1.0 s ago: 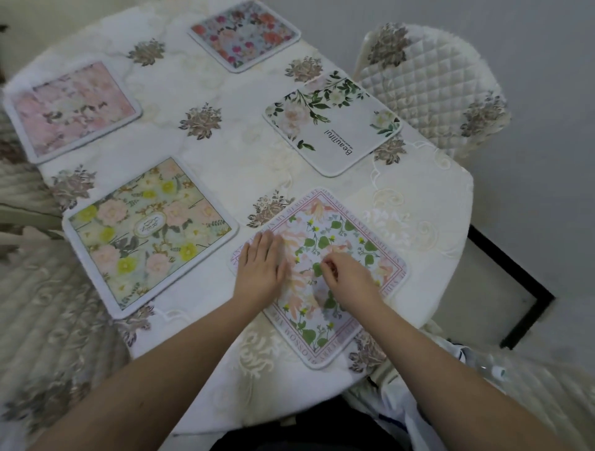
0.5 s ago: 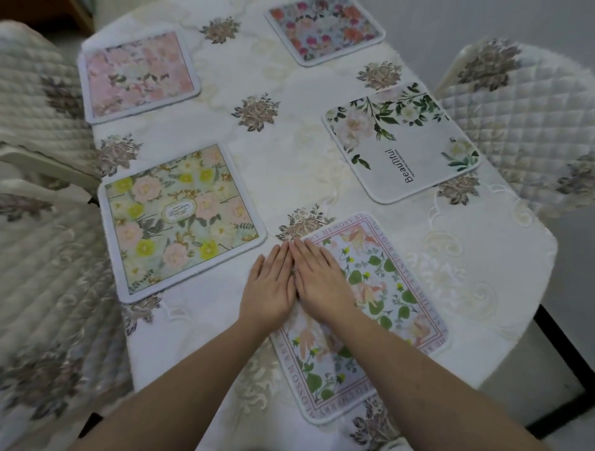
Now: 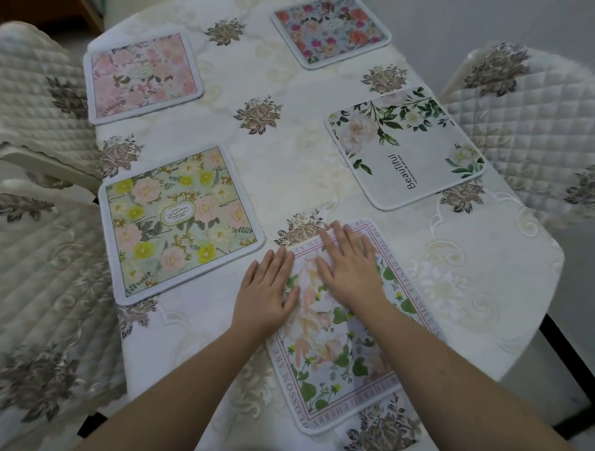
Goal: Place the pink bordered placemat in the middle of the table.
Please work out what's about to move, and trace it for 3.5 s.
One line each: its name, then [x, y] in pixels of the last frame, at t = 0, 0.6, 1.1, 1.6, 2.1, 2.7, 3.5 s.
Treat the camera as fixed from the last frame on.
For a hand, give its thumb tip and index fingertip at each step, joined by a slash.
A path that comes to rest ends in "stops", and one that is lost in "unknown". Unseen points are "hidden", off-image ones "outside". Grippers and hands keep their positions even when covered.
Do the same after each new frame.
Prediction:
pink bordered floral placemat: [346, 321] [340, 321] [342, 322] [341, 322] [338, 324] [335, 320] [332, 319]
left hand: [295, 287]/[287, 254] [280, 288]/[261, 251] [315, 290]/[315, 260] [317, 296]/[320, 265] [301, 295]/[301, 258] [283, 294]/[285, 258] [273, 310]/[285, 272]
right hand: [320, 256]/[326, 228] [361, 248]/[378, 222] [322, 286]/[333, 258] [345, 302]/[358, 272] [381, 324]/[402, 297] [369, 345]/[403, 331] [307, 385]/[333, 363]

